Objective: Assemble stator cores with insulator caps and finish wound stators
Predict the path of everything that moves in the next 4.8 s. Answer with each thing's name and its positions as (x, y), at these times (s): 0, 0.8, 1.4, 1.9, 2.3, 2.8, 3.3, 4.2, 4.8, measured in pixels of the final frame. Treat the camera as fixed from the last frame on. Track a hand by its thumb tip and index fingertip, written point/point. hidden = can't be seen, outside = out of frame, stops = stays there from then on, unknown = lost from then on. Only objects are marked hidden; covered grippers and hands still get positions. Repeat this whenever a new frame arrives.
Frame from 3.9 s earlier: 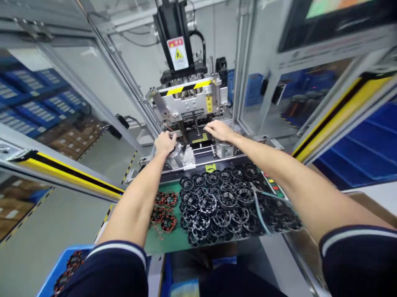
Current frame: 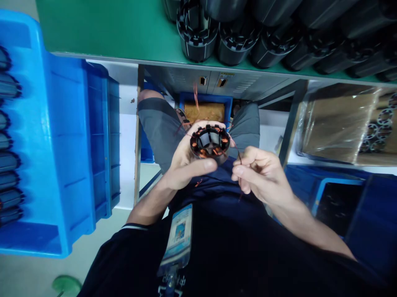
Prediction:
copper-wound stator: (210, 143) (201, 146) (225, 184) (215, 165) (200, 162) (211, 185) (219, 171) (226, 173) (238, 174)
left hand: (222, 172)/(221, 130) (225, 164)/(212, 138) (236, 210)/(247, 149) (249, 189)/(227, 146) (237, 177)/(211, 144) (236, 202)/(227, 170) (223, 167)/(225, 156) (237, 195)/(229, 164) (234, 173)/(247, 179)
right hand: (230, 172)/(240, 171) (210, 177)/(221, 176) (240, 174)/(245, 170) (258, 194)/(262, 171) (245, 157)/(242, 156) (230, 178)/(228, 175) (239, 160)/(219, 145) unknown

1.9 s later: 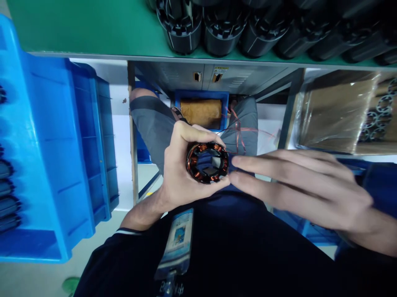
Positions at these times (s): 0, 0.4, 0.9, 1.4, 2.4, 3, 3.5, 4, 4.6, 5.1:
copper-wound stator: (207, 163) (193, 160) (204, 184) (212, 168) (221, 170) (231, 170) (215, 163) (119, 176) (120, 178) (92, 95)
copper-wound stator: hidden hidden hidden hidden hidden hidden hidden outside outside (110, 43)
left hand: (243, 186)/(216, 142) (231, 174)/(202, 140) (232, 200)/(219, 167) (219, 164)/(219, 153) (233, 192)/(225, 161) (229, 170)/(243, 175) (220, 176)/(231, 174) (139, 186)/(133, 166) (110, 182)/(131, 168) (107, 103)/(72, 74)
right hand: (252, 191)/(256, 167) (241, 152)/(237, 152) (224, 175)/(222, 172) (233, 156)/(211, 141) unknown

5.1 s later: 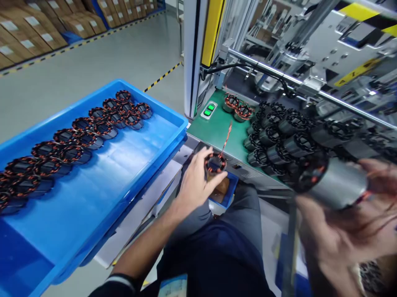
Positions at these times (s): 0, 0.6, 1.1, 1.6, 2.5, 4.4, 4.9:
copper-wound stator: (215, 164) (233, 135) stops
copper-wound stator: (242, 158) (275, 232) (309, 222) (286, 219) (275, 213) (275, 231) (275, 226)
left hand: (224, 173)/(213, 153) (253, 289)/(278, 191) (312, 266)/(293, 188) (302, 257)/(272, 218) (280, 215)/(273, 213) (297, 263)/(288, 221) (296, 279)/(271, 216)

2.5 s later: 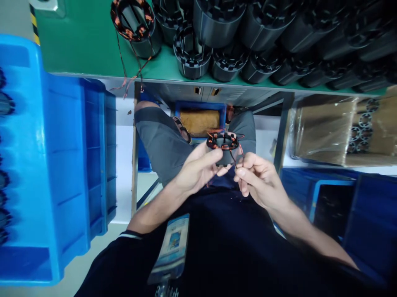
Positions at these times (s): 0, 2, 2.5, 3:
copper-wound stator: (223, 147) (215, 175) (210, 169) (214, 178)
left hand: (228, 147)/(234, 141) (250, 196)/(229, 157) (245, 214)/(216, 153) (240, 194)/(225, 167)
right hand: (238, 169)/(244, 173) (247, 182)/(240, 179) (252, 186)/(240, 182) (246, 197)/(242, 182)

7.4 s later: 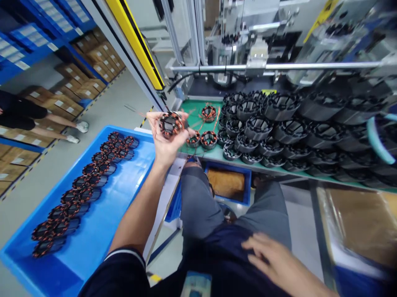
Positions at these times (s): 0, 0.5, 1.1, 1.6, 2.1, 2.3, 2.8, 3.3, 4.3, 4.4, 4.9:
copper-wound stator: (204, 138) (229, 208) (230, 208) (231, 200) (240, 207) (243, 212) (240, 207) (231, 214) (241, 220) (245, 220) (239, 216)
right hand: (250, 251)/(242, 248) (257, 217)/(245, 205) (263, 237)/(257, 230) (266, 241)/(264, 247) (262, 217)/(260, 208) (254, 218)/(256, 214) (255, 230)/(256, 226) (248, 239)/(251, 243) unknown

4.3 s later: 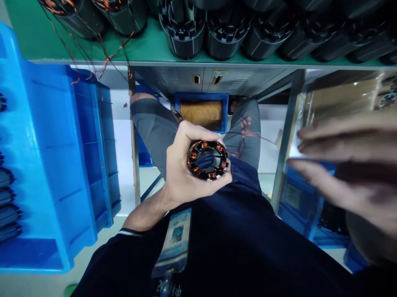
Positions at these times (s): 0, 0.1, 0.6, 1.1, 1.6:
copper-wound stator: (208, 160) (212, 160) (202, 159) (215, 176) (219, 179)
left hand: (235, 175)/(220, 143) (239, 177)/(223, 140) (244, 177)/(210, 141) (246, 200)/(229, 161) (229, 177)/(231, 164)

